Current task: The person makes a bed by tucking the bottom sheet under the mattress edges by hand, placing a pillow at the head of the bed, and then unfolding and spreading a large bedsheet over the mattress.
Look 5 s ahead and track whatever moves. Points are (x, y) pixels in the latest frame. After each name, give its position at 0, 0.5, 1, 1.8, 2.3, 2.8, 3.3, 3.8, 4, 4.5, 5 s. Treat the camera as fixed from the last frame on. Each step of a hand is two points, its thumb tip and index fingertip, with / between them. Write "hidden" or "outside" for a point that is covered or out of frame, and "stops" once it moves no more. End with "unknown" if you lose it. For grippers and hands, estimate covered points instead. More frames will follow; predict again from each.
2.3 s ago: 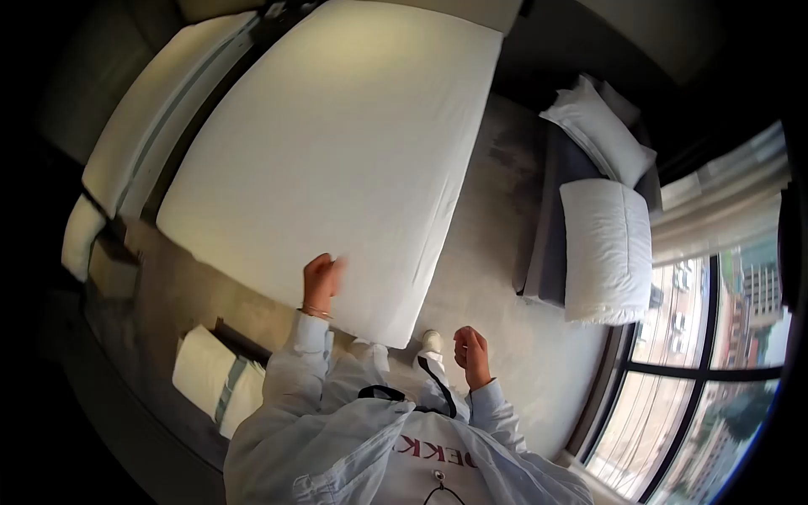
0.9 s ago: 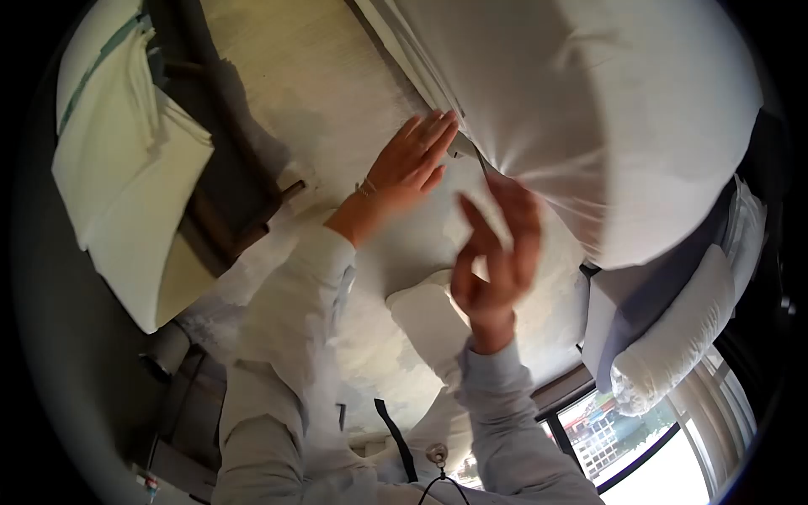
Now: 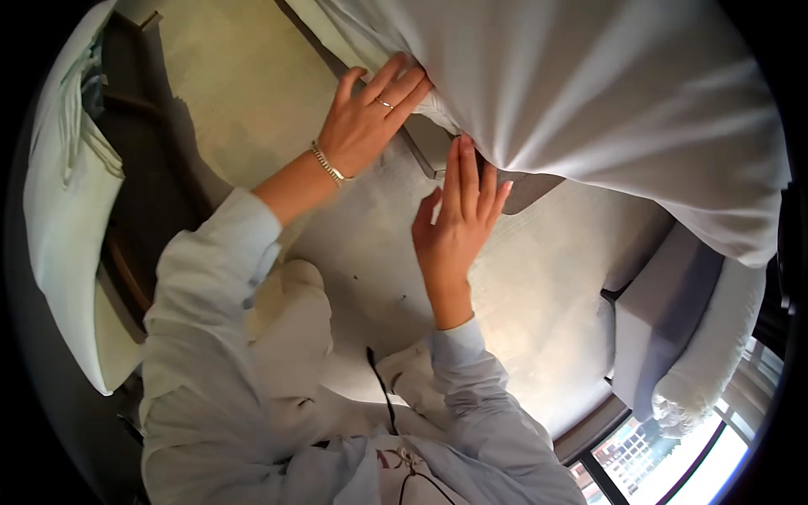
white bottom bedsheet: (606, 95) (607, 83) (601, 87) (592, 90) (608, 99) (608, 87) (599, 86) (592, 63) (585, 50) (577, 63) (567, 45)
left hand: (391, 106)/(424, 79) (396, 135)/(431, 105) (406, 109)/(429, 90) (433, 117)/(433, 99) (442, 134)/(450, 108) (442, 124)/(453, 110) (390, 86)/(410, 51) (405, 70)/(409, 49) (367, 76)/(392, 42) (339, 55)/(357, 7) (343, 25)/outside
right hand: (442, 199)/(455, 146) (445, 192)/(451, 146) (499, 156)/(523, 148) (522, 154)/(534, 161) (521, 158)/(533, 158) (524, 156)/(532, 156) (426, 143)/(430, 103) (401, 92)/(419, 60) (404, 86)/(420, 51) (393, 108)/(420, 57) (397, 88)/(407, 45)

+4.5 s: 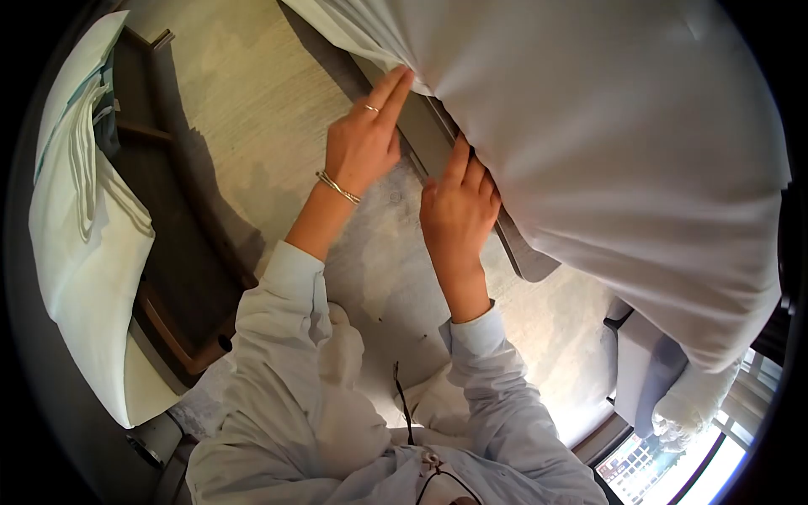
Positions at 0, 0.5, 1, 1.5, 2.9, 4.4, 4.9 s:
white bottom bedsheet: (600, 133) (583, 107) (611, 132) (598, 109) (587, 61) outside outside
left hand: (385, 125)/(406, 77) (391, 96)/(410, 54) (393, 132)/(407, 81) (390, 124)/(412, 67) (408, 83)/(407, 55) unknown
right hand: (436, 183)/(466, 138) (442, 166)/(456, 126) (425, 219)/(421, 175) (403, 138)/(429, 99) (407, 114)/(430, 69) unknown

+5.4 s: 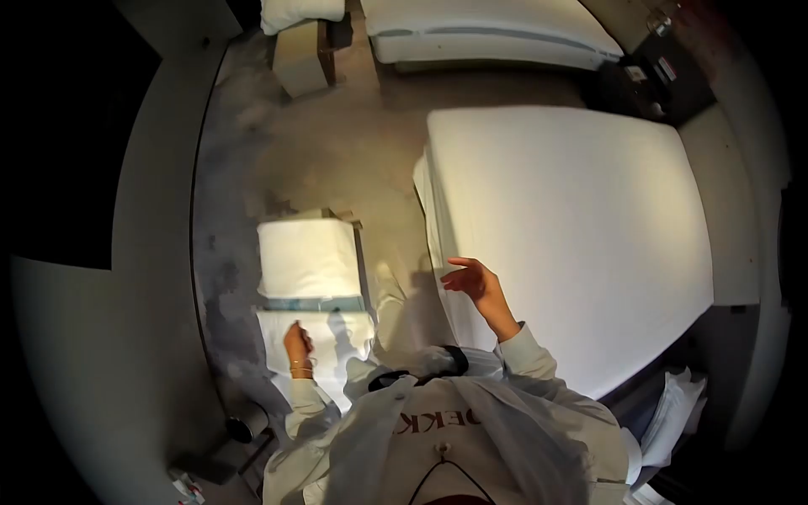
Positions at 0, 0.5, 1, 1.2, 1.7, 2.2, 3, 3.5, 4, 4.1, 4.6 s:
white bottom bedsheet: (568, 227) (568, 227) (568, 227) (568, 227) (568, 227) (568, 227) (458, 164) (460, 168) (459, 160) (458, 157) (460, 164)
left hand: (294, 319)/(298, 333) (366, 112)/(345, 117) (390, 53)/(377, 48) (414, 45)/(406, 37) (467, 79)/(476, 78) (439, 141)/(457, 134) (414, 159)/(420, 162) (418, 167)/(428, 166) stops
right hand: (463, 282)/(452, 264) (480, 97)/(474, 91) (481, 11)/(478, 8) (495, 44)/(496, 37) (413, 98)/(422, 97) (424, 174)/(433, 167) (414, 172)/(420, 167) (423, 175)/(432, 173) (418, 168)/(426, 167) (415, 167)/(425, 166) (425, 174)/(431, 171)

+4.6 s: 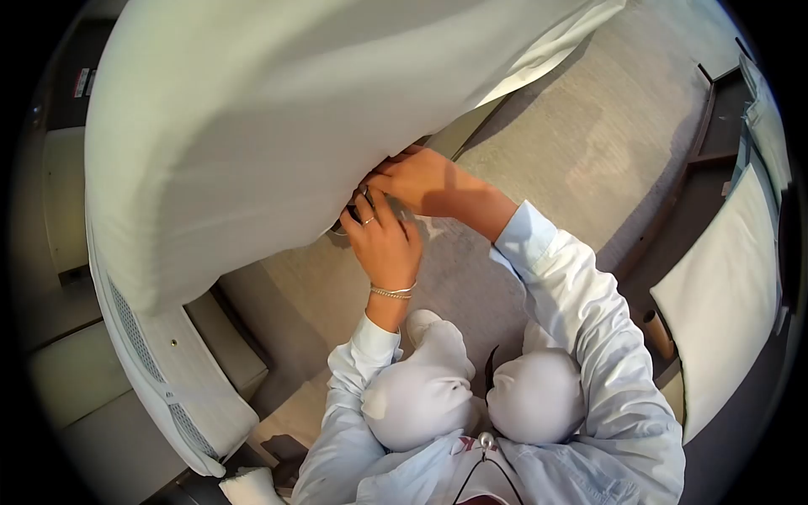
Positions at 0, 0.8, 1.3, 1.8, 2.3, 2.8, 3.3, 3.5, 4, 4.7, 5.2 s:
white bottom bedsheet: (290, 107) (271, 106) (288, 101) (278, 92) (294, 67) (267, 114) (278, 141) (275, 144) (254, 139) (291, 84) (298, 55)
left hand: (396, 220)/(373, 186) (372, 208)/(351, 190) (421, 235)/(406, 199) (442, 153)/(412, 119) (432, 153)/(413, 117) (428, 164)/(420, 121) (358, 258)/(345, 242) (289, 255)/(324, 237) (276, 242)/(316, 230) (460, 196)/(453, 159) (483, 156)/(478, 116)
right hand: (391, 192)/(372, 182) (353, 214)/(347, 193) (461, 167)/(435, 142) (446, 130)/(431, 105) (488, 121)/(468, 84) (480, 118)/(458, 79) (395, 232)/(372, 208) (382, 233)/(353, 213) (363, 227)/(351, 203) (492, 134)/(470, 95) (498, 89)/(494, 49)

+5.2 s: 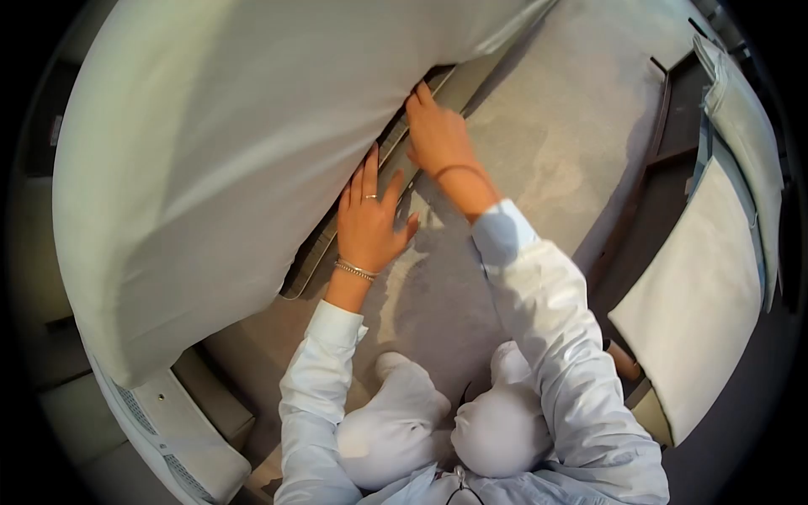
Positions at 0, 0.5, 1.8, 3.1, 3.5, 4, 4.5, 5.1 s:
white bottom bedsheet: (221, 139) (231, 133) outside stops
left hand: (410, 210)/(401, 172) (401, 200)/(394, 169) (390, 223)/(385, 218) unknown
right hand: (424, 135)/(416, 94) (463, 130)/(450, 78) (428, 140)/(408, 113) unknown

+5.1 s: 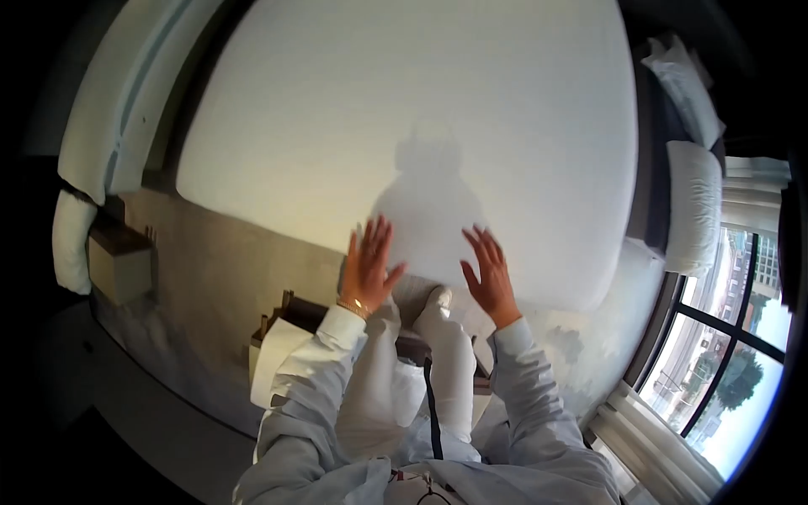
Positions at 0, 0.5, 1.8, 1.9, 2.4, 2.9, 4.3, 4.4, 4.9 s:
white bottom bedsheet: (423, 139) (423, 139) (388, 211) (389, 209) (412, 206) (428, 210) (460, 219) (460, 218) (468, 221)
left hand: (404, 262)/(391, 224) (376, 253)/(371, 233) (356, 250)/(351, 239) (357, 249)/(353, 239) (367, 236)/(365, 232) (368, 231)/(365, 225) (391, 244)/(387, 238) (394, 250)/(388, 242) (443, 274)/(445, 261)
right hand: (465, 262)/(469, 232) (412, 258)/(415, 238) (370, 260)/(360, 244) (377, 260)/(365, 245) (377, 249)/(369, 235) (386, 250)/(389, 237) (417, 264)/(421, 251) (423, 267)/(425, 252) (433, 277)/(438, 263)

